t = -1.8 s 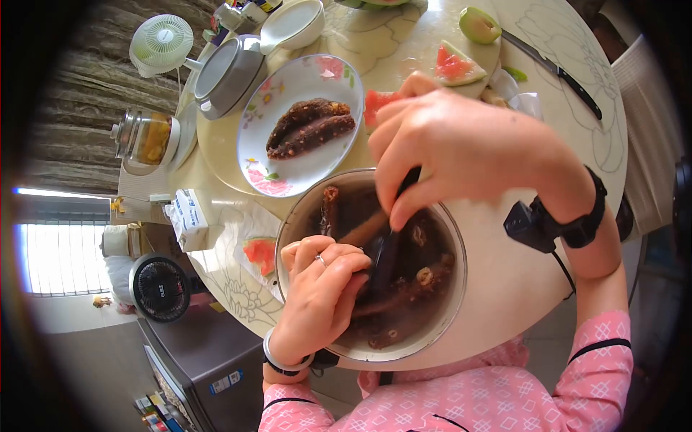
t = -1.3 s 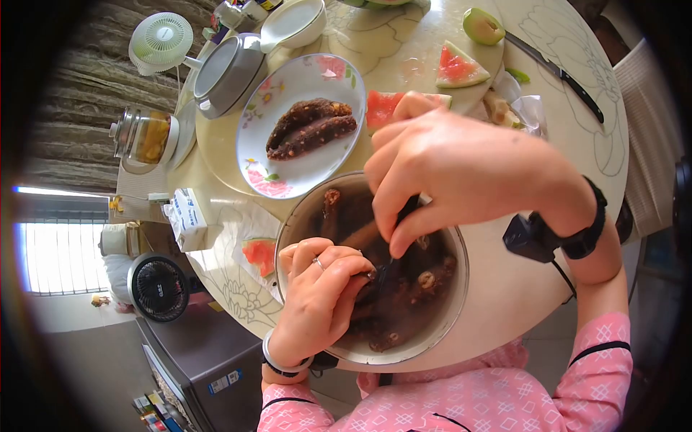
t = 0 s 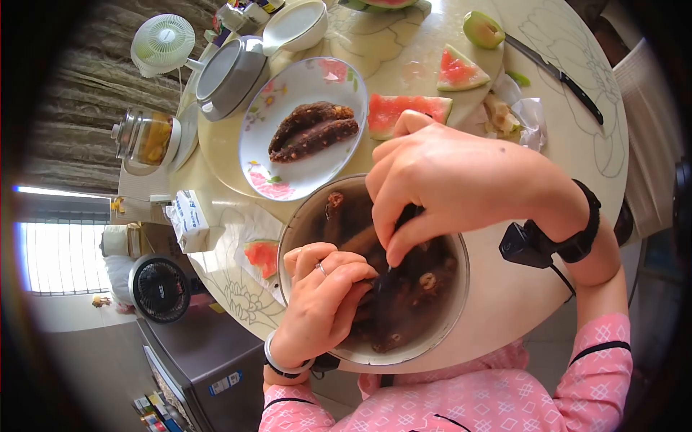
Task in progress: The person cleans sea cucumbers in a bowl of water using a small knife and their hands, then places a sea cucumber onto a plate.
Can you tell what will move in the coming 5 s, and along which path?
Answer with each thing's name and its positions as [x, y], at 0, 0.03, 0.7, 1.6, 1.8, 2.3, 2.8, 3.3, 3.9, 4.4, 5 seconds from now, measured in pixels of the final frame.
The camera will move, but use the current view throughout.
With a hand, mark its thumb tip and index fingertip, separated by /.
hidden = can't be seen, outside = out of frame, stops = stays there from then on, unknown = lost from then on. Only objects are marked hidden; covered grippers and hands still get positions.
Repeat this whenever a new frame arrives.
small black knife: [394, 244] [394, 233] [396, 240] [394, 232] [401, 229] [410, 209] [403, 215] [403, 201] [398, 209] [424, 198] [413, 206]
right hand: [398, 258]/[401, 238] [401, 248]/[403, 226] [403, 247]/[406, 229] [399, 244]/[402, 229] [406, 246]/[410, 228] [418, 221]/[422, 203] [406, 240]/[411, 217] [402, 221]/[409, 204] [394, 229]/[405, 211] [429, 224]/[432, 200] [412, 230]/[421, 210]

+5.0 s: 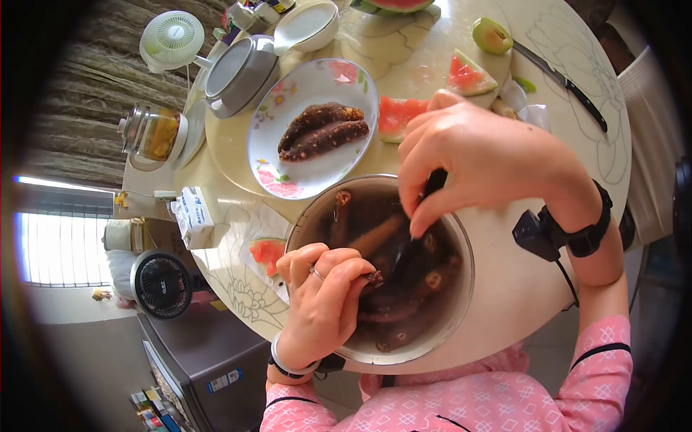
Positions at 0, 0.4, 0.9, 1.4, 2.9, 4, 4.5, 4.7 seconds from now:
small black knife: [422, 207] [412, 221] [423, 202] [416, 233] [410, 224] [428, 186] [404, 200] [400, 214]
dark brown sea cucumber: [371, 281] [371, 279] [371, 277] [371, 277] [365, 273] [367, 277] [361, 274] [359, 274]
right hand: [420, 231]/[429, 212] [413, 242]/[420, 225] [424, 225]/[432, 203] [419, 255]/[424, 234] [427, 237]/[432, 216] [432, 209]/[438, 192] [404, 225]/[409, 205] [404, 238]/[402, 210]

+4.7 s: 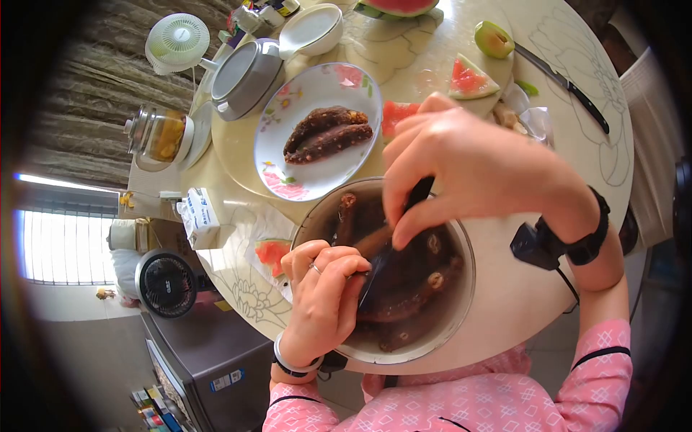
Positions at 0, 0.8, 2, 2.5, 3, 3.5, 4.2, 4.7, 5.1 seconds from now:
small black knife: [402, 216] [417, 211] [436, 210] stops
black smartphone: hidden hidden [562, 293] [562, 293] [563, 293] [563, 284] [557, 282] stops
left hand: [358, 275]/[366, 263] [358, 274]/[366, 267] [346, 263]/[354, 258] [345, 265]/[354, 258] [347, 266]/[357, 257] [348, 266]/[356, 259] [345, 266]/[355, 255] [345, 266]/[354, 256] [350, 268]/[358, 261]
right hand: [406, 239]/[405, 212] [417, 233]/[422, 214] [557, 317]/[560, 309] [549, 317]/[549, 310] [561, 295]/[567, 284] [544, 280]/[568, 274] [560, 272]/[575, 270] [544, 275]/[570, 270] [544, 274]/[568, 267]

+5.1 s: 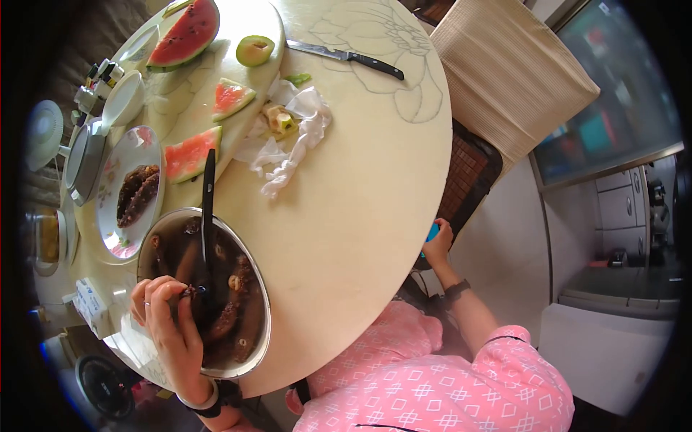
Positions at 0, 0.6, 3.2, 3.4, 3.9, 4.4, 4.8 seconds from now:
small black knife: [206, 221] [206, 221] hidden hidden [210, 228] [209, 238] [203, 228]
dark brown sea cucumber: [184, 294] [193, 294] hidden hidden [199, 292] [202, 299] [202, 297]
black smartphone: [430, 235] hidden [95, 246] stops
right hand: [414, 234]/[436, 217] [424, 213]/[429, 207] unknown

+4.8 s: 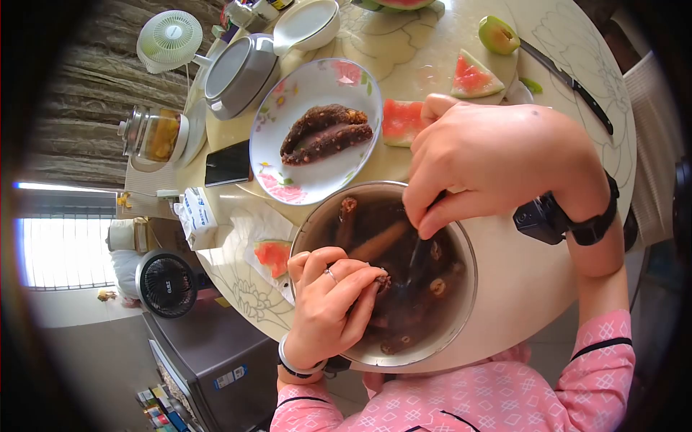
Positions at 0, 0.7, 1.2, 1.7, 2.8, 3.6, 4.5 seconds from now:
small black knife: [426, 218] [418, 212] [433, 197] [415, 195] [439, 284] hidden hidden
dark brown sea cucumber: [382, 283] [381, 284] [379, 279] [372, 280] [350, 291] [343, 288] [352, 286]
left hand: [371, 281]/[379, 271] [372, 282]/[379, 270] [369, 279]/[376, 268] [367, 282]/[376, 271] [355, 284]/[357, 274] [355, 281]/[352, 272] [360, 281]/[357, 272]
right hand: [431, 230]/[440, 214] [419, 218]/[430, 196] [439, 209]/[450, 186] [422, 206]/[436, 185] [462, 263]/[476, 240] [432, 291]/[383, 278] [437, 284]/[384, 278]

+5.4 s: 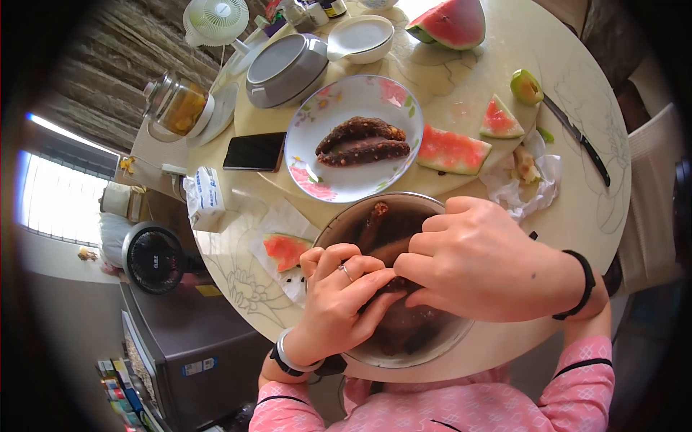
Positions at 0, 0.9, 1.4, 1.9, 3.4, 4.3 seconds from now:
dark brown sea cucumber: [394, 286] [383, 287] [388, 288] [390, 289] [394, 284] [382, 277]
left hand: [392, 292]/[393, 273] [367, 301]/[363, 278] [369, 298]/[370, 281] [381, 304]/[374, 283] [376, 296]/[383, 271] [368, 279]/[360, 262]
right hand: [419, 294]/[424, 272] [415, 283]/[427, 275] [414, 291]/[424, 280] [431, 279]/[431, 277] [424, 277]/[425, 275] [403, 282]/[402, 265]

